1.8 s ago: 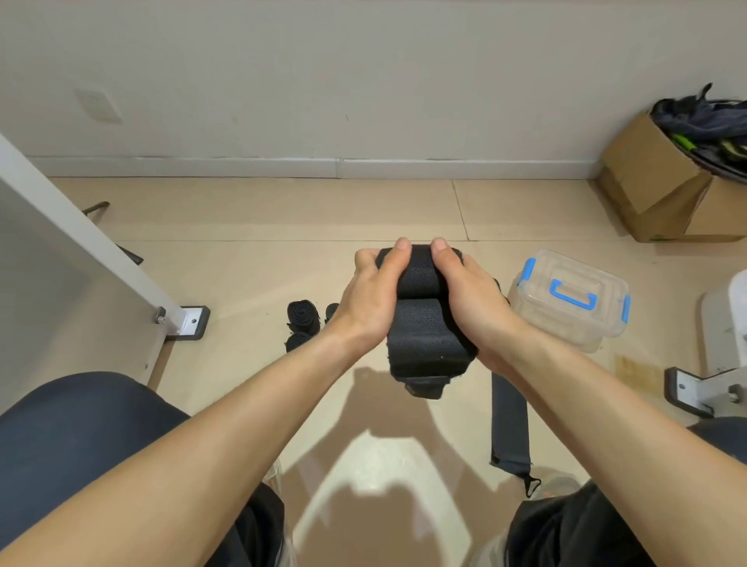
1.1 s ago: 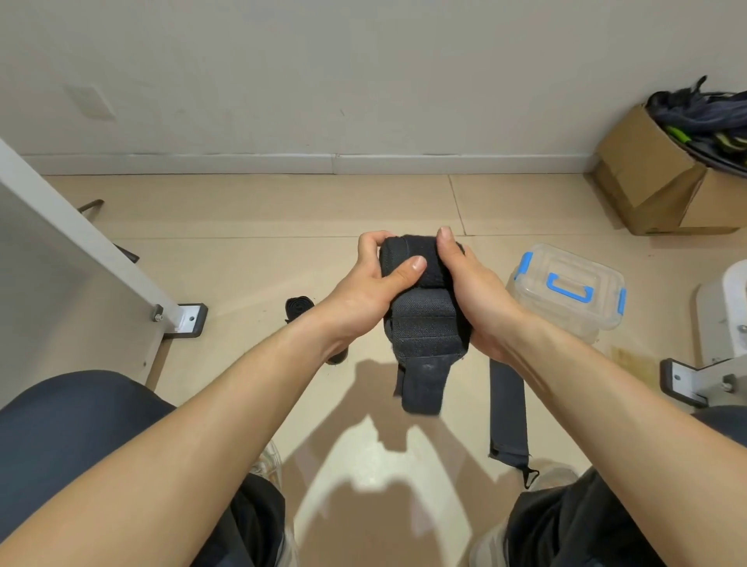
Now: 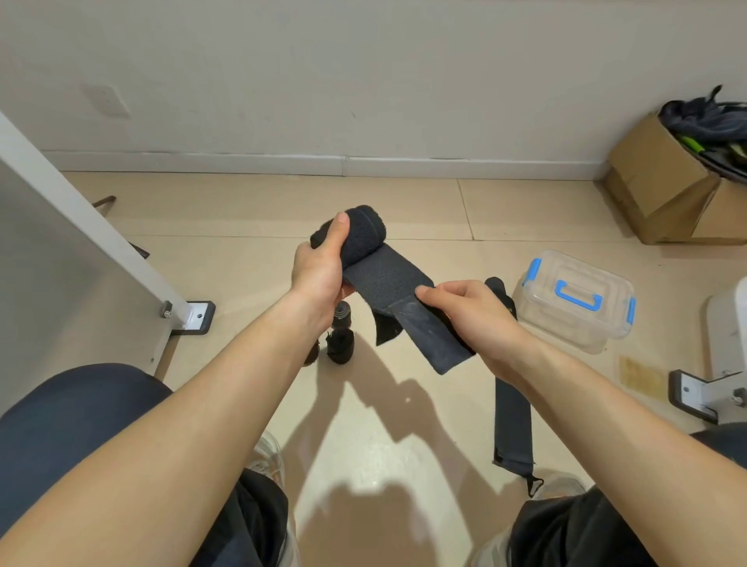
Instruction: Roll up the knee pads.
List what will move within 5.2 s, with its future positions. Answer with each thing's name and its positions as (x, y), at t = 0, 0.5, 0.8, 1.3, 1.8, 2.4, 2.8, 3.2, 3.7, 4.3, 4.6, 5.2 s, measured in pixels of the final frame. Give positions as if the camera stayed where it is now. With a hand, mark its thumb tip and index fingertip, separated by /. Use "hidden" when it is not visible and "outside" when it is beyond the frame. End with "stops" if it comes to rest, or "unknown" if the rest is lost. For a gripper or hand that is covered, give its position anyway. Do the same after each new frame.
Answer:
black knee wrap with glossy tab: (371, 260) (419, 294) (426, 297) (419, 297) (391, 268) (399, 269) (413, 301) (433, 304) (447, 309) (422, 294) (408, 279) (417, 261)
left hand: (346, 212)/(348, 231) (420, 251)/(408, 244) (436, 275)/(424, 248) (422, 244)/(437, 271) (388, 230)/(373, 236) (411, 274)/(399, 246) (405, 289)/(425, 266) (450, 284)/(447, 289) (459, 322)/(432, 276) (419, 275)/(414, 265) (396, 258)/(391, 257) (412, 264)/(399, 250)
right hand: (413, 288)/(426, 317) (447, 232)/(420, 249) (441, 232)/(414, 259) (421, 263)/(422, 259) (418, 275)/(432, 278) (431, 283)/(421, 279) (425, 279)/(428, 270) (432, 266)/(442, 271) (438, 275)/(454, 285) (432, 264)/(430, 257) (443, 255)/(436, 265) (436, 272)/(453, 254)

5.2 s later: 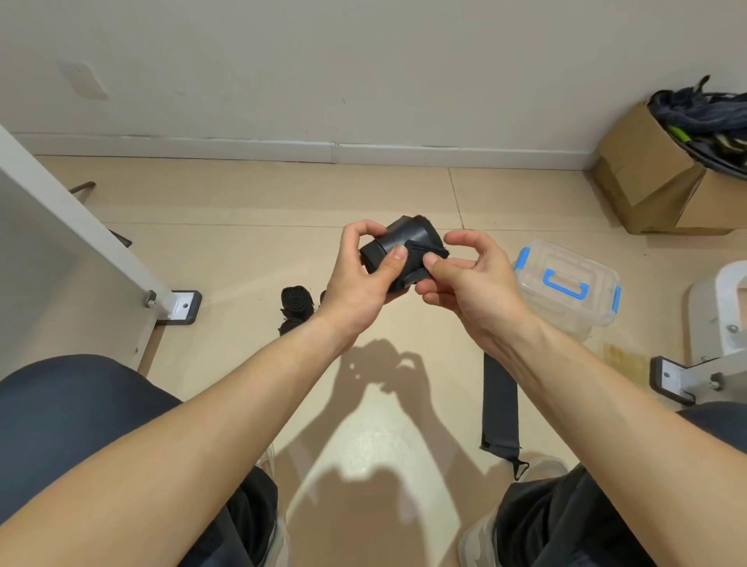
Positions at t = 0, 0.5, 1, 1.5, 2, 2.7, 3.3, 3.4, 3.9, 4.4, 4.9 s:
black knee wrap with glossy tab: (406, 248) (407, 269) (413, 300) (407, 296) (382, 301) (390, 303) (358, 301) stops
black knee wrap with yellow logo: (501, 399) (501, 399) (501, 399) (501, 399) (501, 399) (501, 399) (501, 399) (501, 399) (501, 399) (521, 327) (510, 309)
left hand: (401, 250)/(388, 237) (403, 258)/(400, 251) (411, 254)/(400, 283) (389, 252)/(392, 281) (372, 263)/(385, 286) (370, 313)/(378, 299) (359, 306)/(362, 306) (364, 311)/(367, 313) (473, 397)/(471, 401) (486, 413)/(486, 418) (466, 338)/(463, 340)
right hand: (426, 258)/(442, 240) (413, 265)/(437, 257) (411, 258)/(409, 280) (401, 255)/(398, 280) (378, 270)/(377, 289) (375, 305)/(393, 296) (358, 309)/(374, 286) (375, 311)/(388, 293) (517, 397)/(533, 394) (500, 401)/(501, 411) (482, 321)/(485, 330)

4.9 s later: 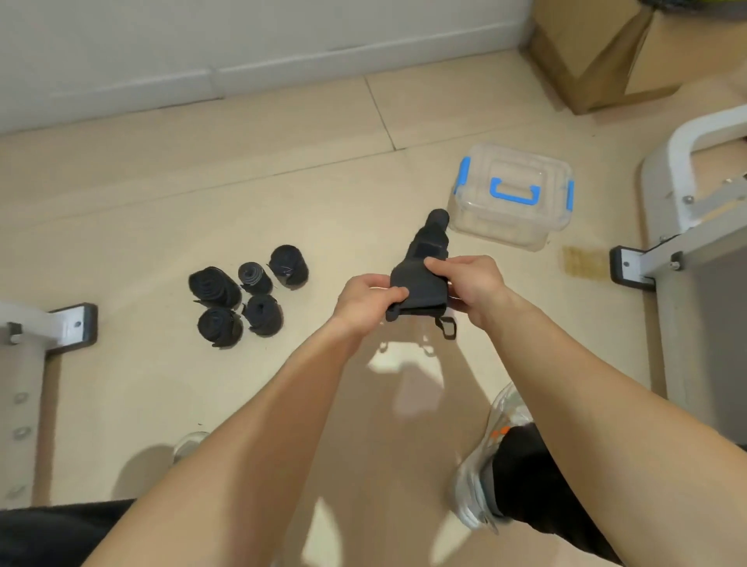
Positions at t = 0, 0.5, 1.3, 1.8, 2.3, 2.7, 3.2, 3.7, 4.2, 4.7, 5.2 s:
black knee wrap with yellow logo: (423, 275) (344, 269) (287, 249) (294, 215) (291, 240) (304, 224) (304, 231) (294, 252) (294, 247) (308, 261) (300, 249)
left hand: (407, 290)/(405, 293) (266, 202)/(309, 193) (217, 145)/(236, 137) (191, 128)/(214, 128) (166, 116)/(153, 128) (179, 108)/(157, 103) (228, 137)/(222, 126) (215, 145)/(204, 139) (226, 146)/(233, 144) (235, 162)/(230, 135) (223, 164)/(211, 141)
right hand: (423, 265)/(430, 273) (340, 202)/(358, 211) (244, 92)/(254, 82) (234, 108)/(251, 90) (258, 121)/(262, 96) (267, 117)/(273, 107) (252, 114)/(293, 98) (229, 102)/(239, 125) (232, 130)/(290, 104) (248, 156)/(233, 149) (243, 157)/(222, 132)

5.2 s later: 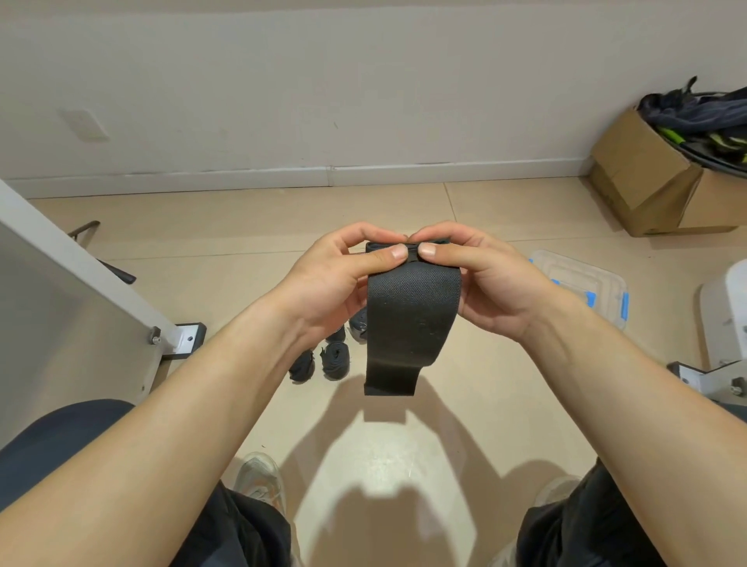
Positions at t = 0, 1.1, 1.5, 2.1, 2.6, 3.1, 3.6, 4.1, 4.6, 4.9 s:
black knee wrap with yellow logo: (410, 310) (415, 316) (409, 319) (412, 311) (388, 316) (404, 312) (396, 314) stops
left hand: (405, 256)/(404, 244) (397, 261)/(399, 251) (400, 262)/(403, 253) (404, 269)/(403, 252) (391, 256)/(390, 242) (402, 261)/(404, 267) (393, 259)/(392, 246) (392, 241)/(409, 268) (393, 266)/(393, 254) (400, 236)/(411, 266)
right hand: (422, 255)/(415, 242) (413, 263)/(411, 255) (415, 257)/(417, 247) (410, 255)/(410, 252) (401, 256)/(385, 262) (408, 245)/(404, 260) (406, 247)/(392, 260) (408, 253)/(409, 249) (412, 227)/(396, 260) (405, 251)/(403, 257)

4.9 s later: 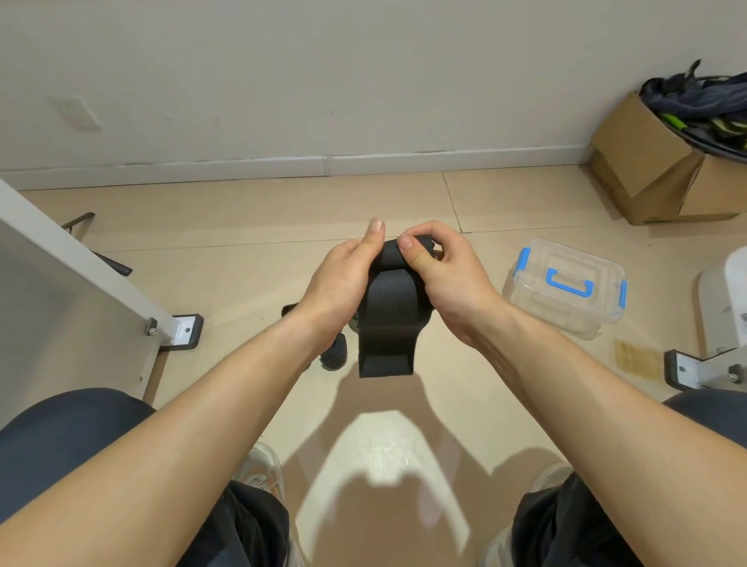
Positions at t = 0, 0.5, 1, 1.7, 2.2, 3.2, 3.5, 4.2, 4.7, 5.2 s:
left hand: (392, 222)/(404, 253) (386, 236)/(377, 225) (378, 207)/(385, 236) (382, 233)/(386, 248) (396, 237)/(380, 239) (397, 243)/(381, 236) (383, 232)/(399, 256) (387, 229)/(385, 252) (380, 229)/(405, 262) (393, 253)/(376, 247)
right hand: (399, 238)/(397, 244) (400, 232)/(375, 247) (398, 223)/(390, 241) (402, 227)/(393, 238) (405, 215)/(380, 249) (405, 227)/(395, 245) (391, 241)/(391, 237) (400, 230)/(400, 252) (390, 245)/(392, 246) (403, 228)/(379, 259)

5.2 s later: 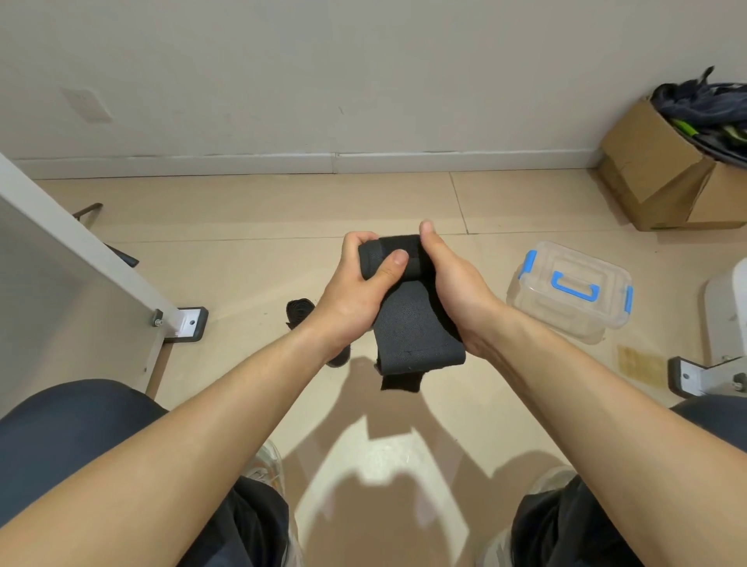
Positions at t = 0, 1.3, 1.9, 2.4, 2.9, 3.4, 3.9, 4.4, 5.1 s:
black knee wrap with yellow logo: (411, 300) (348, 269) (405, 298) (414, 305) (402, 305) (412, 298) (402, 298) (402, 294) (370, 256)
left hand: (404, 250)/(386, 244) (299, 186)/(303, 215) (416, 243)/(397, 246) (416, 255)/(397, 248) (398, 246)/(413, 263) (412, 260)/(408, 253) (412, 234)/(406, 250) (407, 230)/(414, 268) (356, 214)/(372, 242)
right hand: (414, 225)/(389, 256) (383, 295)/(404, 332) (426, 226)/(412, 245) (417, 230)/(405, 257) (403, 261)/(403, 246) (410, 241)/(403, 251) (406, 241)/(400, 253) (399, 254)/(402, 255) (395, 273)/(404, 290)

